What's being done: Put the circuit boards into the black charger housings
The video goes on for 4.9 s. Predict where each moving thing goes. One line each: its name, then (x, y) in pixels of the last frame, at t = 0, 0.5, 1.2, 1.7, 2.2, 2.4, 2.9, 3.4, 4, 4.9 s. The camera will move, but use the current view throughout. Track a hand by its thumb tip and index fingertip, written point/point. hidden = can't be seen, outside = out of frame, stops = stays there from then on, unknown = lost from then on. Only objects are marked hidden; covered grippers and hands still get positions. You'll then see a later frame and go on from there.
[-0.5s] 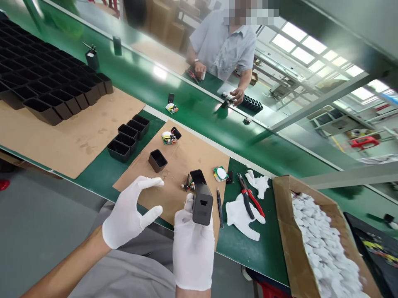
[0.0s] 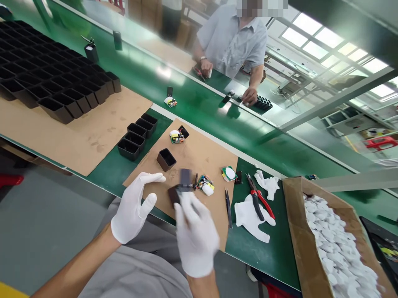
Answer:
black charger housing: (178, 196) (177, 200) (172, 183) (175, 195) (178, 193) (180, 194) (179, 195) (175, 191) (222, 145) (133, 82)
circuit board with plug cap: (185, 179) (177, 191) (174, 167) (177, 187) (180, 186) (181, 186) (180, 188) (179, 178) (232, 133) (133, 76)
black charger housing: (166, 160) (166, 160) (166, 160) (166, 160) (166, 160) (166, 160) (166, 160) (166, 160) (166, 160) (174, 171)
left hand: (155, 190)/(162, 177) (172, 200)/(171, 182) (174, 206)/(170, 183) (176, 203)/(173, 189) (172, 199)/(173, 190) (172, 198)/(171, 191) (174, 195)/(169, 197) (177, 203)/(173, 188) (174, 195)/(166, 175) (173, 179)/(175, 161)
right hand: (185, 206)/(185, 194) (176, 203)/(183, 188) (186, 201)/(188, 189) (177, 204)/(181, 187) (175, 203)/(180, 190) (179, 204)/(187, 198) (181, 205)/(186, 195) (186, 203)/(189, 192) (226, 154)/(228, 147) (169, 136)/(179, 135)

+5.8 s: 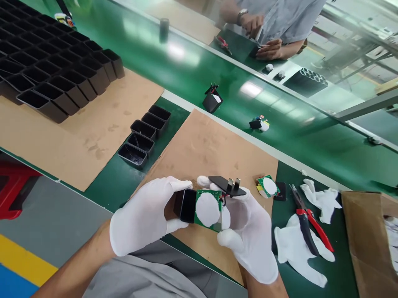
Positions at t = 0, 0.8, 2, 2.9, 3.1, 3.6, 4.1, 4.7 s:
black charger housing: (183, 205) (181, 206) (181, 208) (185, 222) (187, 221) (236, 229) (228, 229) (219, 238)
circuit board with plug cap: (210, 208) (192, 202) (188, 197) (187, 213) (188, 213) (242, 195) (237, 203) (209, 207)
left hand: (183, 218)/(192, 188) (182, 217)/(197, 188) (172, 204)/(186, 192) (178, 208)/(182, 196) (177, 207)/(181, 199) (170, 214)/(177, 196) (175, 226)/(178, 199) (206, 247)/(210, 215)
right hand: (218, 239)/(213, 183) (188, 227)/(193, 192) (186, 219)/(188, 199) (188, 224)/(197, 210) (187, 223)/(191, 207) (250, 240)/(237, 204) (246, 242)/(238, 213) (227, 234)/(205, 222)

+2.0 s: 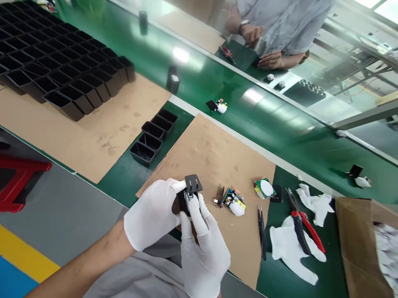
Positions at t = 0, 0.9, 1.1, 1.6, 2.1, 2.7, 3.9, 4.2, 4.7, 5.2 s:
black charger housing: (185, 203) (187, 215) (189, 215) (234, 222) (226, 221) (218, 228) (190, 218) (179, 229) (173, 250) (167, 253)
circuit board with plug cap: (192, 193) (191, 209) (192, 209) (242, 194) (238, 200) (213, 204) (218, 217) (213, 243) hidden hidden
black tweezers: (262, 233) (262, 233) (262, 233) (262, 233) (262, 233) (262, 233) (249, 242) (220, 246) (206, 262) hidden
left hand: (176, 200)/(189, 189) (181, 204)/(185, 192) (181, 203)/(184, 196) (175, 207)/(182, 192) (180, 217)/(183, 193) (207, 236)/(212, 206) (204, 231)/(199, 202) (192, 241)/(187, 207) (194, 267)/(179, 242) (189, 264)/(159, 258)
right hand: (188, 213)/(192, 194) (191, 218)/(200, 205) (190, 217)/(194, 202) (246, 233)/(236, 202) (242, 231)/(236, 209) (226, 226)/(206, 216) (255, 252)/(247, 230) (235, 263)/(220, 245) (248, 288)/(224, 280) outside

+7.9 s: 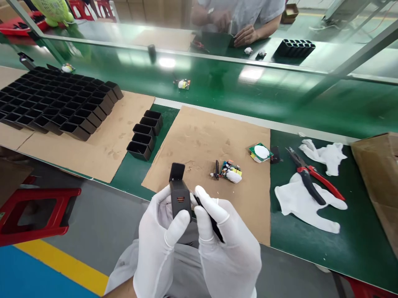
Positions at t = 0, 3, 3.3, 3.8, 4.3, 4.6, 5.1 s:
black charger housing: (180, 199) (180, 209) (180, 208) (188, 197) (193, 195) (180, 185) (181, 187)
circuit board with plug cap: (177, 172) (177, 178) (178, 178) (186, 172) (192, 171) (179, 163) (184, 172)
black tweezers: (210, 219) hidden hidden (237, 210) (241, 209) stops
left hand: (191, 203)/(176, 186) (193, 215)/(176, 191) (194, 215)/(177, 191) (198, 202)/(186, 186) (203, 199)/(193, 185) (181, 182)/(180, 173) (183, 186)/(175, 173)

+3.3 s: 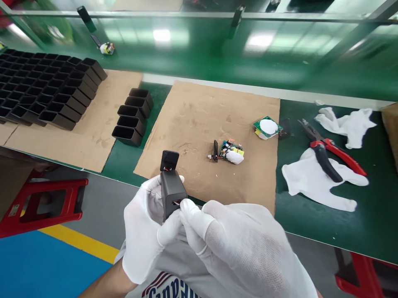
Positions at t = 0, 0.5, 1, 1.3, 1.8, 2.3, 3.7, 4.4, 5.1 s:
black charger housing: (173, 195) (180, 182) (186, 180) (171, 170) (176, 172) (179, 162) (176, 159) (177, 161) hidden
circuit board with plug cap: (170, 162) (177, 154) (183, 153) (170, 145) (177, 156) (181, 155) (179, 155) (180, 156) hidden
black tweezers: hidden (238, 193) (244, 192) stops
left hand: (188, 201)/(170, 176) (190, 187)/(179, 171) (194, 183)/(187, 169) (171, 165)/(172, 156) (178, 171)/(168, 157) (163, 160)/(164, 152) (154, 157)/(156, 153) stops
right hand: (203, 217)/(202, 237) (228, 184)/(227, 176) (213, 187)/(209, 169) (182, 184)/(181, 157) (177, 164)/(176, 145) (185, 165)/(179, 150) (182, 165)/(182, 150) (182, 165)/(176, 151) unknown

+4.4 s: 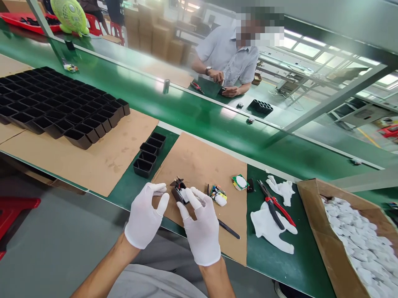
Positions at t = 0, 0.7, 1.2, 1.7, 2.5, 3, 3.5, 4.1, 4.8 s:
black charger housing: (181, 197) hidden hidden (206, 188) (203, 211) (186, 197) (184, 195) (181, 199) (202, 197)
circuit board with plug cap: (183, 193) hidden hidden (202, 172) (190, 184) (183, 190) (187, 185) (182, 187) (208, 178)
left hand: (164, 192)/(165, 188) (164, 193)/(165, 188) (165, 193)/(166, 189) (181, 203)/(179, 187) (203, 221)/(201, 190) (168, 194)/(170, 182) (157, 184)/(160, 175) stops

